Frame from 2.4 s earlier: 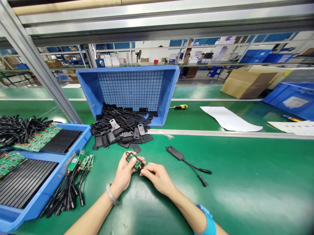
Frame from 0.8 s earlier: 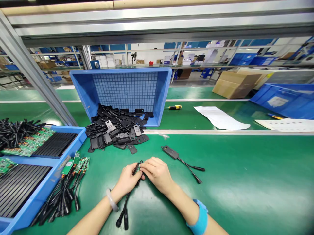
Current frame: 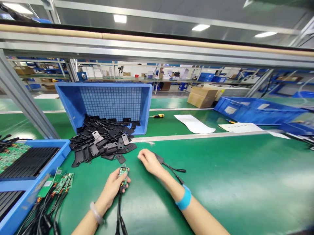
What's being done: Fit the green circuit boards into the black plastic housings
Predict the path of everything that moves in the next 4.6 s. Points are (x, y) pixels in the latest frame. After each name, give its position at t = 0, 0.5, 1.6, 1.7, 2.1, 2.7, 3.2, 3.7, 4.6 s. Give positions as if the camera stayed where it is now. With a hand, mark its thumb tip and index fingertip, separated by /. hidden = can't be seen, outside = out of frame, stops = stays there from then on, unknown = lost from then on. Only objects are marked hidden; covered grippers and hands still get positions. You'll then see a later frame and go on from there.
green circuit board with black cables: (124, 176) (121, 169) (129, 176) (130, 175) (130, 176) (150, 159) (167, 158) stops
black plastic housing base: (124, 178) (121, 170) (129, 176) (129, 176) (130, 177) hidden hidden hidden hidden
black plastic housing cover: (130, 148) (131, 146) (129, 175) (129, 174) (130, 176) (150, 159) (167, 158) stops
green circuit board with black cables: hidden hidden hidden hidden hidden hidden (50, 189) (93, 169) (129, 164)
left hand: (130, 171)/(129, 171) (129, 176)/(126, 166) (137, 185)/(135, 176) (137, 184)/(135, 173) (137, 184)/(134, 169) (129, 183)/(130, 164) (38, 205)/(38, 205) (83, 187)/(82, 183) (125, 165)/(121, 164)
right hand: (140, 155)/(140, 157) (136, 146)/(137, 143) (131, 168)/(132, 164) (132, 166)/(130, 168) (131, 167)/(130, 169) (155, 163)/(152, 154) (152, 161)/(150, 153) (129, 183)/(125, 177) (136, 168)/(134, 161)

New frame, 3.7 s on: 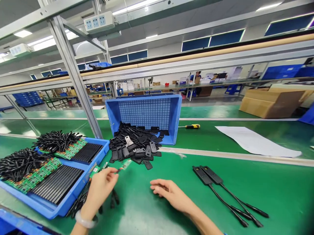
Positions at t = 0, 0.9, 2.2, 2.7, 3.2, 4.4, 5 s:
green circuit board with black cables: (126, 165) (156, 170) (150, 176) (149, 176) (149, 176) (155, 183) (155, 183)
black plastic housing base: hidden (145, 170) (150, 177) (149, 177) (149, 177) (153, 183) (154, 183)
left hand: (118, 177)/(118, 174) (152, 170)/(148, 169) (153, 172)/(152, 171) (151, 171)/(149, 169) (150, 171)/(146, 169) (159, 186)/(160, 189) (159, 187)/(160, 191)
right hand: (155, 187)/(151, 181) (163, 174)/(162, 168) (158, 184)/(156, 179) (155, 188)/(161, 193) (155, 185)/(156, 191) (159, 182)/(157, 181) (158, 184)/(158, 182)

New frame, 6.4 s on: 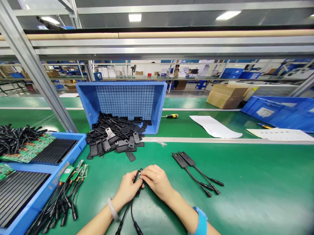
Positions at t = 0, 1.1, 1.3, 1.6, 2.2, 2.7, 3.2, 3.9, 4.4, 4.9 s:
green circuit board with black cables: (138, 176) (138, 173) (137, 172) (136, 168) (139, 173) (140, 173) (142, 176) (169, 159) (174, 161) (174, 161)
black plastic housing base: (136, 176) (138, 173) (137, 172) (136, 168) (138, 173) (139, 173) (141, 177) hidden hidden hidden
black plastic housing cover: (130, 156) (130, 156) (131, 155) (137, 155) (141, 172) (141, 172) (142, 175) (169, 159) (174, 161) (174, 161)
green circuit board with black cables: hidden hidden hidden hidden hidden hidden hidden hidden (72, 173) (96, 162)
left hand: (141, 180)/(142, 183) (145, 179)/(143, 172) (145, 176)/(144, 173) (143, 176)/(141, 168) (147, 187)/(145, 170) (148, 184)/(145, 173) (149, 183)/(147, 172) (147, 189)/(143, 165) (74, 178)/(79, 176) (98, 177)/(94, 173)
right hand: (142, 176)/(141, 175) (148, 146)/(149, 147) (129, 159)/(133, 153) (143, 158)/(139, 153) (143, 169)/(143, 163) (143, 170)/(145, 164) (145, 165)/(145, 172) (172, 160)/(170, 156) (156, 169)/(151, 162) (137, 181)/(133, 175)

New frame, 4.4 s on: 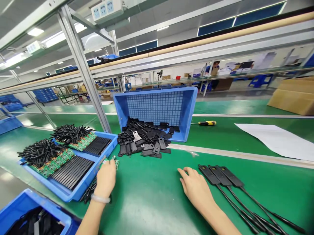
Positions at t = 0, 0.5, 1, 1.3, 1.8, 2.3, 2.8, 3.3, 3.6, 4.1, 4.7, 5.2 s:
green circuit board with black cables: (109, 163) (127, 158) (169, 161) (166, 162) (161, 165) (158, 169) (159, 170) (159, 170) (163, 175) stops
black plastic housing base: hidden hidden (141, 148) (158, 166) (159, 169) (158, 172) (159, 173) (159, 173) (161, 177) stops
left hand: (111, 167)/(113, 167) (128, 170)/(125, 167) (146, 155)/(146, 155) (161, 168)/(157, 158) (160, 167)/(158, 159) (160, 166)/(159, 166) (161, 167)/(159, 166) (162, 168)/(159, 166) (169, 180)/(169, 181) (167, 185)/(170, 186) (167, 185)/(170, 187) (167, 183)/(168, 182)
right hand: (184, 178)/(179, 170) (163, 184)/(158, 178) (176, 168)/(172, 167) (176, 171)/(172, 166) (173, 176)/(169, 173) (167, 181)/(168, 184) (166, 180)/(169, 189) (164, 182)/(169, 190) (169, 179)/(166, 178) (168, 180)/(168, 180) (168, 180)/(167, 180) (169, 176)/(169, 179)

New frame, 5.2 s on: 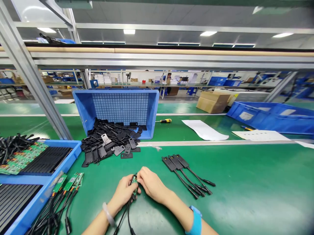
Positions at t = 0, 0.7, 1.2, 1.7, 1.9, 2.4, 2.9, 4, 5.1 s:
green circuit board with black cables: (134, 181) (132, 176) (129, 174) (133, 176) (136, 178) (137, 180) (149, 166) (165, 165) (165, 165)
black plastic housing base: (133, 181) (133, 176) (130, 174) (133, 176) (135, 178) (137, 181) hidden hidden hidden
black plastic housing cover: (136, 149) (136, 149) (130, 149) (139, 177) (137, 177) (137, 180) (149, 166) (165, 165) (165, 165)
green circuit board with black cables: hidden hidden hidden hidden hidden hidden hidden (90, 170) (135, 164)
left hand: (138, 184)/(139, 183) (139, 177)/(137, 173) (137, 176)/(134, 170) (143, 190)/(141, 174) (145, 191)/(142, 175) (144, 188)/(141, 174) (146, 192)/(137, 168) (84, 185)/(85, 184) (130, 168)/(129, 165)
right hand: (140, 177)/(140, 179) (140, 150)/(140, 150) (128, 150)/(128, 149) (140, 165)/(143, 166) (140, 167)/(143, 169) (140, 168)/(139, 174) (150, 171)/(150, 158) (135, 189)/(131, 187) (142, 171)/(141, 170)

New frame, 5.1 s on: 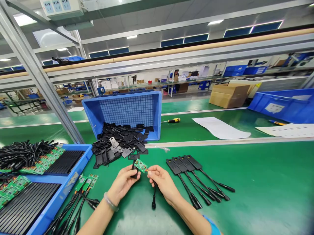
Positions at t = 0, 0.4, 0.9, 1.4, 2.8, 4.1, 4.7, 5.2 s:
green circuit board with black cables: (141, 166) (140, 168) (137, 174) (136, 177) (134, 177) (138, 181) (139, 182) (137, 177)
black plastic housing base: (135, 170) (137, 177) (136, 175) (136, 178) (135, 178) (137, 181) (138, 182) (137, 178)
left hand: (137, 170)/(136, 167) (136, 173)/(139, 171) (138, 176)/(136, 166) (136, 172)/(136, 169) (137, 172)/(135, 171) (144, 182)/(144, 182) (142, 184)/(144, 184) (141, 175)/(141, 175)
right hand: (147, 172)/(148, 172) (145, 175)/(148, 175) (142, 180)/(147, 179) (141, 185)/(146, 181) (137, 188)/(144, 198) (145, 177)/(146, 179) (140, 178)/(143, 178) (165, 148)/(165, 149)

